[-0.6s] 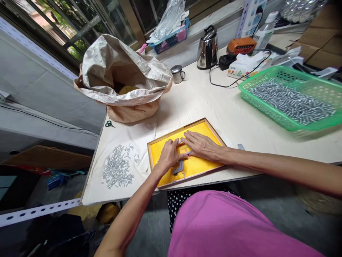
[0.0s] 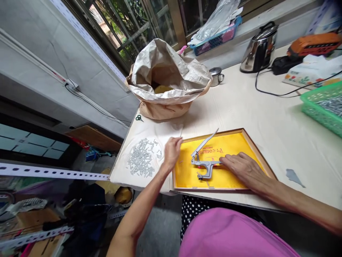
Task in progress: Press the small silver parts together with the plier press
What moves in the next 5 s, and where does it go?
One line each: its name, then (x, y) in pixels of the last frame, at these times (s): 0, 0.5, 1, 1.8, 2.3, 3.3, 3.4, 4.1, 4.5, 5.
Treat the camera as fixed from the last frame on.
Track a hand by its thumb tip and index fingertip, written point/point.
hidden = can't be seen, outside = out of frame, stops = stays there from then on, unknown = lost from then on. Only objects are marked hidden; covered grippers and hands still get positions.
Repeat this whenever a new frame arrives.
silver plier press: (206, 163) (205, 162) (200, 160) (199, 157) (200, 156) (200, 156) (200, 156) (204, 153) (199, 159) (212, 149)
left hand: (181, 140)/(183, 139) (156, 150)/(159, 153) (194, 165)/(190, 166) (196, 163)/(194, 166) (197, 163)/(194, 166) (190, 157)/(189, 162) (195, 159)/(190, 153) (203, 157)/(202, 154) (196, 144)/(198, 142) (162, 143)/(163, 146)
right hand: (227, 163)/(224, 167) (224, 163)/(223, 167) (216, 157)/(216, 160) (216, 154)/(215, 157) (210, 159)/(201, 138) (208, 157)/(203, 141) (207, 155)/(201, 141) (212, 152)/(213, 154) (211, 155)/(211, 155) (231, 153)/(228, 152)

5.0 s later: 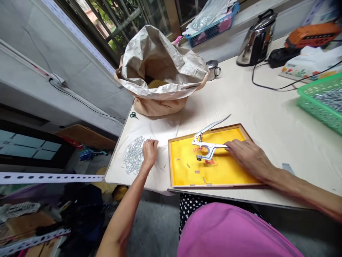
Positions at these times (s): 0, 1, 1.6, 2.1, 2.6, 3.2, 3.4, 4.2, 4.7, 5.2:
silver plier press: (209, 146) (195, 149) (195, 149) (194, 150) (195, 149) (195, 150) (195, 150) (196, 153) (197, 154) (198, 155)
small silver part: hidden (183, 152) (189, 156) (189, 157) (190, 158) (190, 158) (190, 158) (189, 160) stops
left hand: (158, 141)/(159, 145) (185, 154)/(183, 154) (190, 155)/(189, 158) (189, 156)/(189, 159) (192, 156)/(189, 160) (191, 156)/(189, 160) (191, 156)/(189, 161) (193, 157)/(188, 162) (191, 159)/(188, 162) (189, 160)/(188, 163)
right hand: (229, 149)/(225, 149) (211, 146)/(210, 149) (212, 147)/(209, 150) (210, 148)/(208, 149) (205, 150)/(196, 130) (206, 148)/(200, 134) (205, 149)/(200, 134) (206, 153)/(199, 135) (208, 140)/(207, 141) (205, 152)/(204, 138)

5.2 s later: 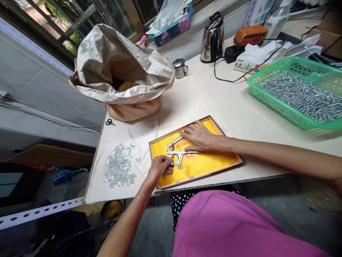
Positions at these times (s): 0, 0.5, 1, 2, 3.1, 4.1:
silver plier press: (178, 153) (178, 153) (179, 153) (178, 152) (182, 145) (179, 148)
left hand: (171, 159)/(171, 162) (173, 159)/(171, 162) (170, 157)/(170, 161) (182, 148)/(179, 138) (139, 160)/(142, 160) (169, 154)/(169, 155)
right hand: (184, 149)/(182, 135) (187, 155)/(183, 138) (188, 153)/(184, 142) (188, 146)/(181, 139) (197, 146)/(195, 147) (192, 146)/(192, 148)

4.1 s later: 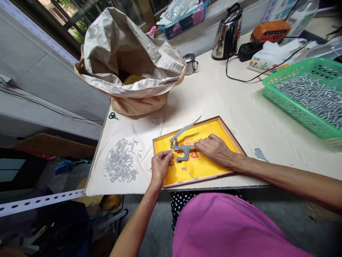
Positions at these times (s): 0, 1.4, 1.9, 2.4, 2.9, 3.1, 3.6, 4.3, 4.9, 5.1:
small silver part: (172, 152) (179, 156) (180, 156) (180, 156) hidden hidden hidden hidden hidden hidden
small silver part: hidden hidden hidden hidden hidden hidden hidden hidden (149, 149) (175, 151)
left hand: (174, 153)/(173, 154) (182, 156)/(179, 160) (181, 156)/(179, 158) (182, 155)/(179, 159) (182, 153)/(178, 146) (190, 152)/(188, 137) (192, 150)/(188, 144) (142, 143)/(145, 143) (149, 150)/(150, 150) (176, 152)/(176, 153)
right hand: (199, 146)/(198, 148) (197, 147)/(196, 149) (195, 146)/(188, 130) (194, 149)/(194, 135) (193, 147)/(187, 135) (191, 148)/(184, 134) (197, 144)/(195, 143) (213, 144)/(206, 146) (206, 141)/(204, 143) (202, 140)/(200, 142)

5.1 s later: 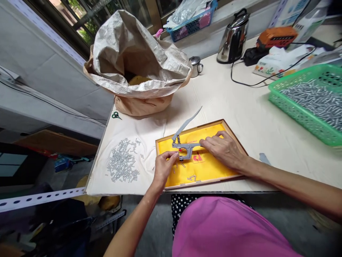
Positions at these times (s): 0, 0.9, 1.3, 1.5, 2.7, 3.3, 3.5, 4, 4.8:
silver plier press: (187, 146) (187, 147) (186, 147) (187, 147) (186, 147) (194, 146) (196, 144) (188, 157) (190, 150)
left hand: (178, 153)/(178, 154) (181, 153)/(181, 156) (180, 153)/(181, 156) (180, 154)/(181, 157) (180, 154)/(180, 158) (193, 147)/(193, 138) (196, 147)/(195, 143) (190, 132)/(192, 130) (141, 159)/(142, 159)
right hand: (205, 143)/(203, 144) (204, 143)/(200, 144) (204, 144)/(199, 145) (203, 144)/(199, 144) (197, 143)/(195, 131) (202, 139)/(200, 140) (202, 142)/(204, 144) (209, 153)/(206, 156) (210, 148)/(208, 150)

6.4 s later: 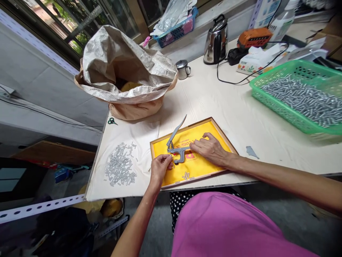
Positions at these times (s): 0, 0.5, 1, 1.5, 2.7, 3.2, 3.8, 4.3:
left hand: (173, 155)/(172, 158) (176, 157)/(175, 160) (176, 157)/(175, 160) (175, 157)/(175, 160) (188, 151)/(185, 141) (190, 151)/(185, 140) (136, 156)/(138, 158) (133, 161)/(135, 161)
right hand: (194, 146)/(193, 148) (194, 145)/(193, 147) (193, 146)/(194, 146) (192, 149)/(181, 131) (191, 147)/(189, 143) (194, 148)/(188, 142) (203, 147)/(201, 150) (197, 148)/(196, 151)

